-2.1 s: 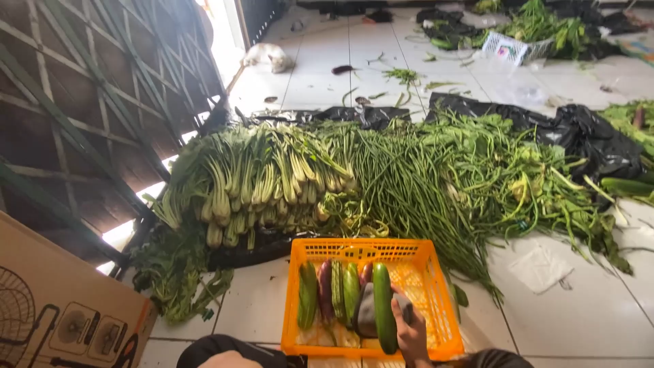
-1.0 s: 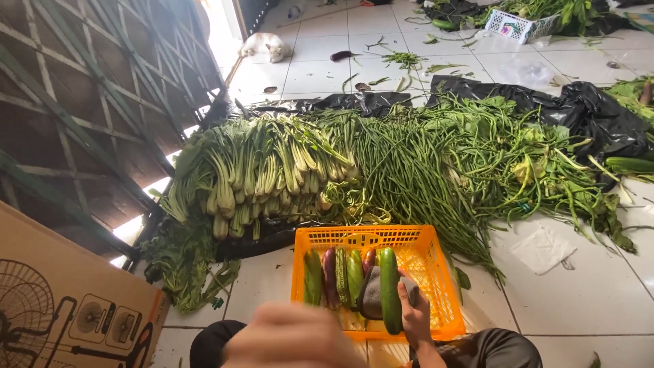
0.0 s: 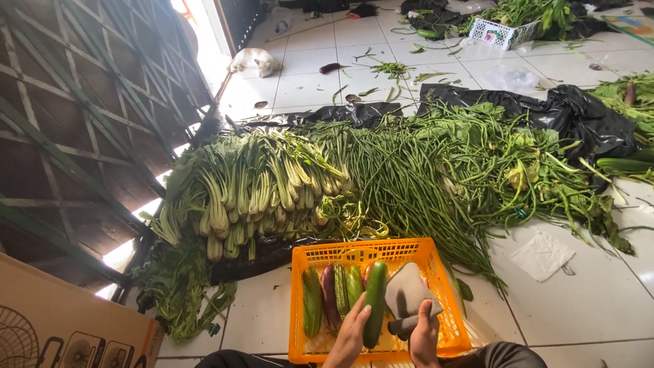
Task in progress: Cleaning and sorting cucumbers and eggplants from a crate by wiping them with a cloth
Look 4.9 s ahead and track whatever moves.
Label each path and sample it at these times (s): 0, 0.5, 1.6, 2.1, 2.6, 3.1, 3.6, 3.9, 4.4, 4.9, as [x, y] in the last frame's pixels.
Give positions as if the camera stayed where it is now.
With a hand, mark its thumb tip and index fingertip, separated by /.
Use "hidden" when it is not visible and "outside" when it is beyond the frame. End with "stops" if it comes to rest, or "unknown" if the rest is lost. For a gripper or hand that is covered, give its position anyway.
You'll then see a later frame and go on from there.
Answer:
large green cucumber: [374, 304] [386, 315] [361, 308] [349, 309] [347, 312] [348, 300] [352, 298] [351, 298] [350, 302] [349, 304]
gray wiping cloth: [409, 297] [407, 293] [379, 305] [374, 305] [372, 306] [373, 309] [376, 309] [374, 309] [374, 308] [370, 303]
left hand: [368, 309]/[369, 292] [379, 321]/[380, 299] [372, 321]/[355, 305] [366, 323]/[348, 306] [362, 326]/[339, 306] [360, 310]/[339, 291] [362, 309]/[344, 296] [361, 306]/[348, 296] [363, 315]/[341, 299] [366, 323]/[343, 297]
right hand: [429, 303]/[415, 293] [401, 308]/[397, 293] [383, 324]/[377, 304] [386, 324]/[380, 306] [392, 319]/[388, 300] [382, 328]/[373, 308] [383, 327]/[376, 306] [385, 326]/[375, 307] stops

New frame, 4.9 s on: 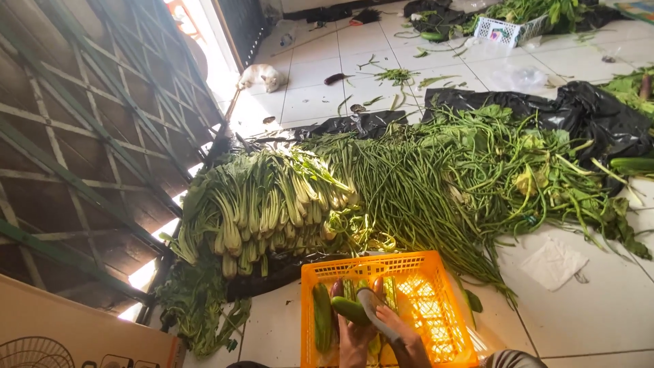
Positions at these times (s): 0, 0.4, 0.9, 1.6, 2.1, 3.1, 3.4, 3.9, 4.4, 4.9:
large green cucumber: [357, 313] [362, 310] [361, 308] [360, 306] [360, 306] [344, 303] [356, 312] [355, 309] [356, 306] [360, 305]
gray wiping cloth: [375, 313] [378, 315] [382, 318] [379, 314] [380, 313] [354, 302] [368, 318] [376, 329] [375, 324] [371, 312]
left hand: [374, 330]/[351, 305] [379, 329]/[366, 308] [377, 326]/[358, 305] [376, 319]/[362, 302] [375, 321]/[359, 301] [353, 314]/[344, 298] [356, 314]/[344, 299] [355, 316]/[343, 302] [354, 313]/[342, 297] [363, 314]/[354, 301]
right hand: [386, 334]/[376, 316] [387, 336]/[377, 316] [393, 337]/[381, 309] [388, 330]/[378, 312] [386, 328]/[377, 308] [361, 319]/[351, 305] [382, 333]/[367, 320] [380, 351]/[370, 332] [384, 349]/[373, 328] [377, 335]/[369, 312]

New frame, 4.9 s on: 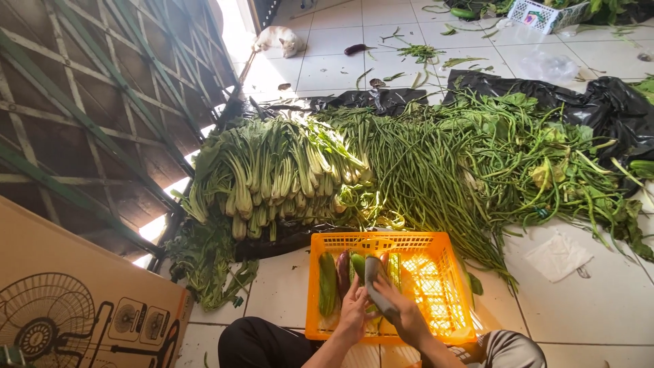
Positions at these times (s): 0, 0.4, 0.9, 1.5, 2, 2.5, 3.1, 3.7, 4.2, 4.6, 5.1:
large green cucumber: [365, 278] [371, 288] [366, 282] [375, 293] [379, 300] [370, 303] [357, 285] [372, 290] [378, 293] [371, 287] [377, 302]
gray wiping cloth: [376, 284] [380, 290] [387, 309] [382, 283] [393, 280] [385, 289] [372, 292] [386, 289] [390, 287] [391, 289] [396, 283]
left hand: [367, 287]/[358, 274] [367, 286]/[359, 275] [361, 285]/[355, 273] [370, 284]/[361, 266] [372, 292]/[378, 284] [362, 288]/[371, 283] [355, 287]/[354, 283] [369, 290]/[360, 279] [376, 291]/[364, 275] [366, 286]/[357, 274] [374, 295]/[381, 276]
right hand: [381, 306]/[373, 285] [391, 308]/[381, 291] [399, 331]/[385, 309] [389, 306]/[378, 284] [393, 304]/[389, 282] [387, 312]/[379, 293] [386, 313]/[379, 294] [391, 311]/[387, 287] [394, 309]/[390, 287] [397, 305]/[391, 301] [392, 303]/[388, 287]

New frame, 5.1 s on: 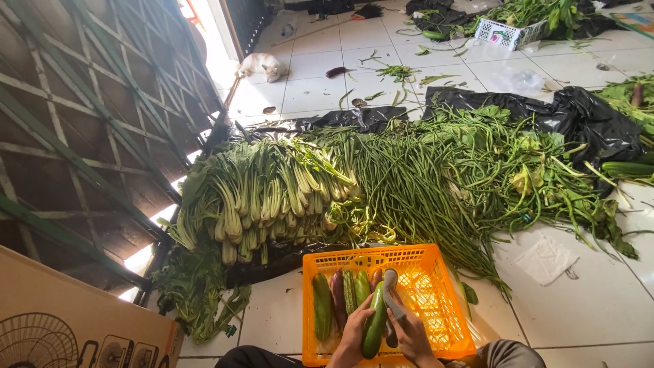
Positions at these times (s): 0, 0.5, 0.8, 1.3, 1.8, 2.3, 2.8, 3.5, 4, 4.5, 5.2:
large green cucumber: [375, 320] [380, 321] [382, 323] [380, 327] [388, 324] [362, 300] [368, 304] [374, 305] stops
left hand: [371, 312]/[377, 292] [376, 314]/[381, 293] [380, 319]/[384, 298] [376, 319]/[381, 298] [384, 323]/[379, 295] [363, 306]/[346, 289] [367, 307]/[366, 295] [369, 309]/[368, 295] [375, 311]/[369, 294] stops
right hand: [390, 320]/[384, 303] [397, 307]/[395, 329] [399, 313]/[397, 311] [396, 312]/[392, 292] [396, 316]/[394, 292] [391, 321]/[386, 303] [395, 322]/[389, 305] [399, 316]/[393, 305] stops

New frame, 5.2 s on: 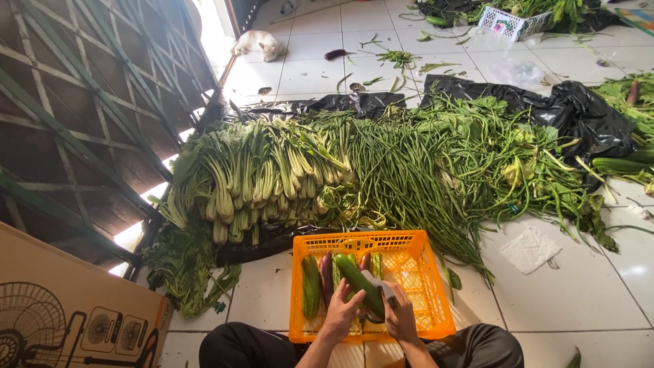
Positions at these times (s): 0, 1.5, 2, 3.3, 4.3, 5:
large green cucumber: [360, 285] [351, 281] [355, 282] [362, 304] [360, 305] [361, 310]
left hand: [362, 292]/[360, 275] [354, 287]/[342, 267] [356, 288]/[343, 268] [361, 299]/[371, 283] [362, 299]/[366, 281] [360, 303]/[359, 287]

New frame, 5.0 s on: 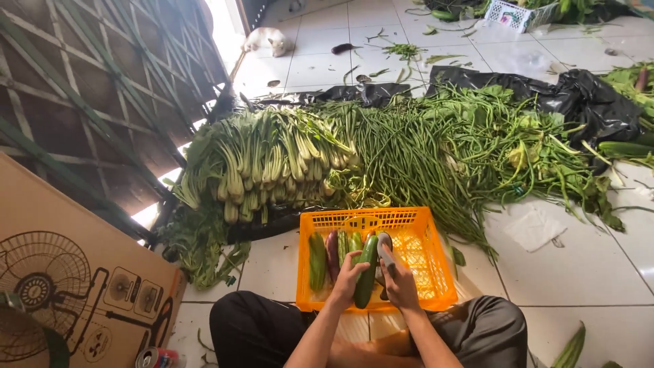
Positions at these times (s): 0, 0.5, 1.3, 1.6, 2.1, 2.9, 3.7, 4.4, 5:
large green cucumber: [366, 271] [363, 268] [370, 272] [364, 271] [363, 274] [380, 275] [367, 258] stops
gray wiping cloth: [385, 254] [374, 255] [388, 247] [380, 248] [380, 250] [388, 244] [374, 255] stops
left hand: [365, 265]/[364, 253] [358, 257]/[365, 250] [364, 264]/[372, 249] [361, 259]/[372, 248] [356, 252]/[373, 255] [373, 272]/[376, 251] [366, 265]/[359, 243] stops
right hand: [381, 265]/[381, 249] [375, 278]/[370, 256] [381, 262]/[382, 244] [376, 273]/[371, 250] [373, 276]/[367, 256] [382, 258]/[383, 241] [370, 275]/[364, 255] [371, 272]/[373, 243] [373, 274]/[375, 245]

